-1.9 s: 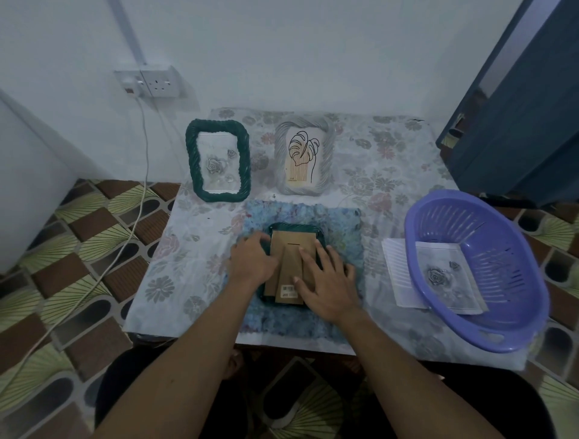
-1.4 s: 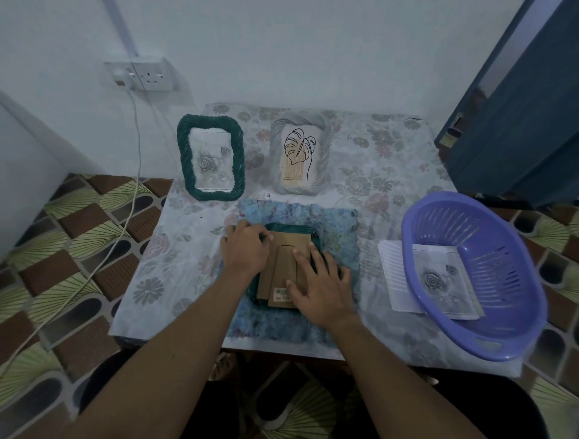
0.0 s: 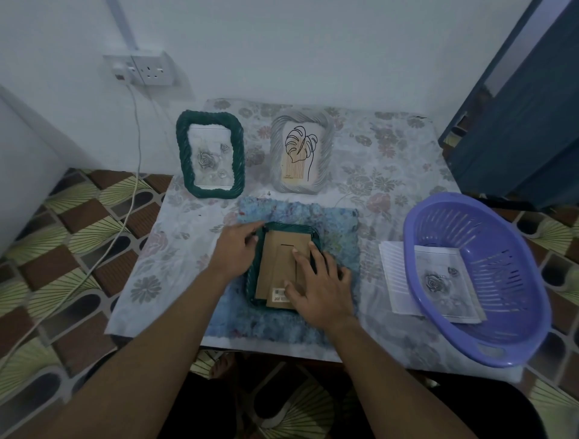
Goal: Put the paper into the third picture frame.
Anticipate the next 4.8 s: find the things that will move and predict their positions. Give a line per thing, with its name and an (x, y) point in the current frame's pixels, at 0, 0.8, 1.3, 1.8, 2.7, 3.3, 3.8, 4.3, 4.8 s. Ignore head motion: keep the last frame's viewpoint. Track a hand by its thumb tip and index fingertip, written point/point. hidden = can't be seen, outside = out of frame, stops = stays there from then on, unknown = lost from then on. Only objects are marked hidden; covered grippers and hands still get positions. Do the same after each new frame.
left hand: (254, 237)/(261, 223) (270, 278)/(259, 247) (270, 279)/(258, 246) (270, 277)/(258, 245) (270, 278)/(264, 247) stops
right hand: (287, 281)/(296, 249) (287, 279)/(295, 248) (318, 240)/(318, 229) (308, 238)/(319, 235) (307, 239)/(317, 236) (308, 237)/(318, 234) (305, 238)/(309, 238) (308, 237)/(315, 234) (314, 240)/(314, 235)

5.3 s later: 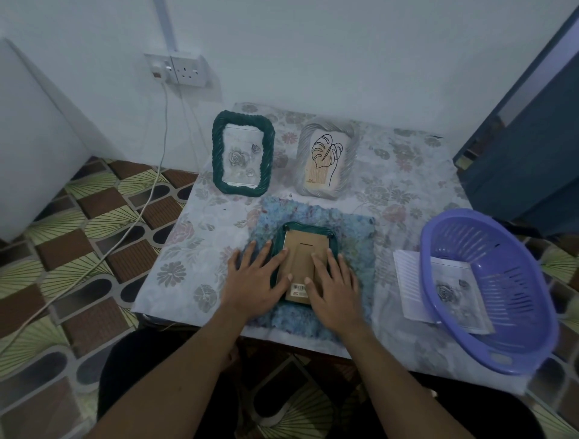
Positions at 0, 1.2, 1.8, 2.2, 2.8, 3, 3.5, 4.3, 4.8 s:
left hand: (289, 273)/(285, 245) (279, 294)/(281, 271) (269, 303)/(268, 296) (277, 292)/(272, 281) (270, 272)/(273, 263) (276, 273)/(283, 255) (290, 284)/(290, 258) stops
right hand: (308, 278)/(314, 253) (307, 279)/(315, 253) (307, 279)/(314, 253) (306, 279)/(315, 253) (307, 279)/(314, 253) (306, 279)/(314, 253) (310, 277)/(314, 253) (322, 301)/(328, 313) (319, 305)/(326, 310)

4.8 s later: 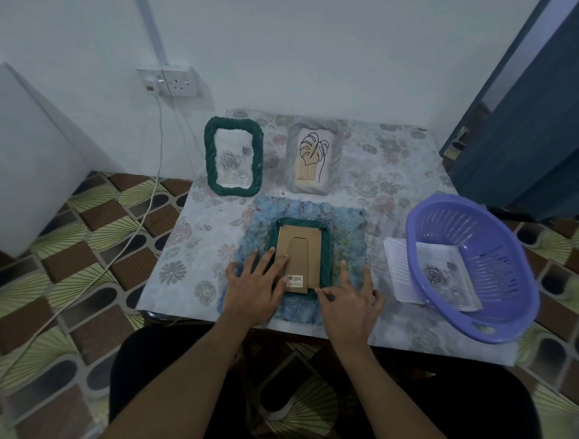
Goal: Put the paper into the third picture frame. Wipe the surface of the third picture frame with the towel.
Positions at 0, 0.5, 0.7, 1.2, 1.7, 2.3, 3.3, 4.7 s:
green woven-edge picture frame with cardboard back: (300, 257) (300, 257) (300, 257) (300, 257) (300, 257) (300, 257) (361, 252) (323, 248)
mottled blue towel: (300, 261) (300, 261) (300, 261) (300, 261) (300, 261) (300, 261) (300, 261) (307, 219)
left hand: (285, 275)/(284, 252) (284, 275)/(285, 253) (284, 275)/(285, 253) (285, 275)/(285, 253) (285, 276)/(285, 253) (285, 277)/(264, 254) (304, 274)/(295, 247) (302, 210)/(294, 180)
right hand: (314, 294)/(320, 298) (317, 289)/(320, 288) (316, 288)/(317, 288) (315, 287)/(315, 291) (321, 280)/(318, 252) (309, 278)/(305, 252) (357, 240)/(367, 228) (325, 268)/(327, 239)

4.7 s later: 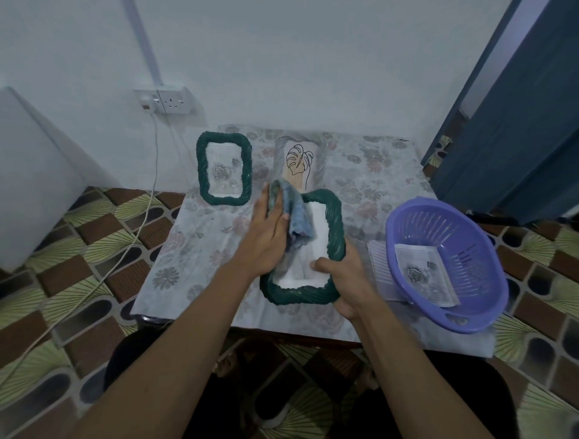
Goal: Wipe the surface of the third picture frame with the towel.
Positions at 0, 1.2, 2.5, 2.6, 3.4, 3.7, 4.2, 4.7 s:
green woven-edge picture frame with cardboard back: (304, 247) (324, 239) (304, 241) (311, 239) (305, 240) (295, 256) (288, 270) (293, 246)
mottled blue towel: (289, 222) (295, 249) (276, 234) (281, 250) (279, 248) (278, 240) (247, 252) (253, 268)
left hand: (284, 213)/(277, 187) (304, 248)/(288, 219) (281, 237)/(272, 214) (284, 260)/(274, 232) (284, 263)/(269, 230) (276, 251)/(261, 217) (244, 205)/(245, 234) (226, 235)/(233, 239)
right hand: (307, 266)/(307, 239) (314, 256)/(314, 248) (301, 260)/(305, 249) (307, 260)/(309, 248) (298, 261)/(304, 252) (292, 279)/(298, 269) (300, 290)/(302, 278) (324, 236)/(313, 227)

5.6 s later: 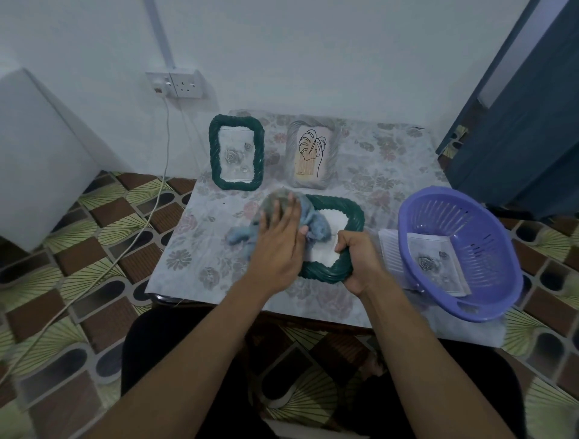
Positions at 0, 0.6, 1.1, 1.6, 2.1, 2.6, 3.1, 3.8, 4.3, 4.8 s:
green woven-edge picture frame with cardboard back: (312, 237) (303, 246) (301, 259) (296, 251) (302, 252) (317, 250) (326, 234) (316, 235) (323, 224) (318, 229)
mottled blue towel: (282, 221) (274, 215) (263, 241) (280, 221) (277, 227) (279, 221) (277, 238) (278, 222) (291, 233) (286, 221)
left hand: (304, 225)/(297, 196) (291, 207)/(287, 181) (259, 215)/(265, 226) (294, 202)/(299, 188) (320, 211)/(332, 190) (274, 212)/(281, 198) (283, 250)/(287, 221) (286, 224)/(264, 196) (310, 252)/(306, 215) (289, 225)/(267, 199)
right hand: (330, 250)/(341, 245) (325, 261)/(347, 249) (328, 272)/(336, 253) (322, 264)/(332, 246) (324, 262)/(325, 251) (341, 263)/(353, 251) (344, 260)/(359, 247) (334, 260)/(355, 253) (341, 253)/(357, 251) (331, 261)/(351, 255)

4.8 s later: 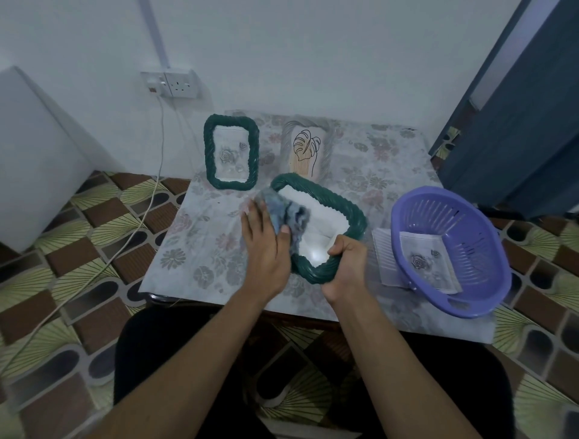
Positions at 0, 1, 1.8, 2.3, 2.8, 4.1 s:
green woven-edge picture frame with cardboard back: (311, 227) (311, 225) (297, 252) (299, 261) (304, 267) (330, 235)
mottled blue towel: (280, 219) (258, 210) (269, 207) (292, 211) (289, 224) (295, 247)
left hand: (283, 223)/(262, 198) (247, 189)/(263, 197) (267, 194)/(279, 206) (291, 211)/(294, 195) (295, 212)/(304, 212) (320, 262)/(315, 232)
right hand: (324, 258)/(345, 253) (318, 267)/(334, 255) (315, 212)/(294, 217) (305, 225)/(300, 231) (311, 218)/(303, 249) (345, 213)/(338, 216)

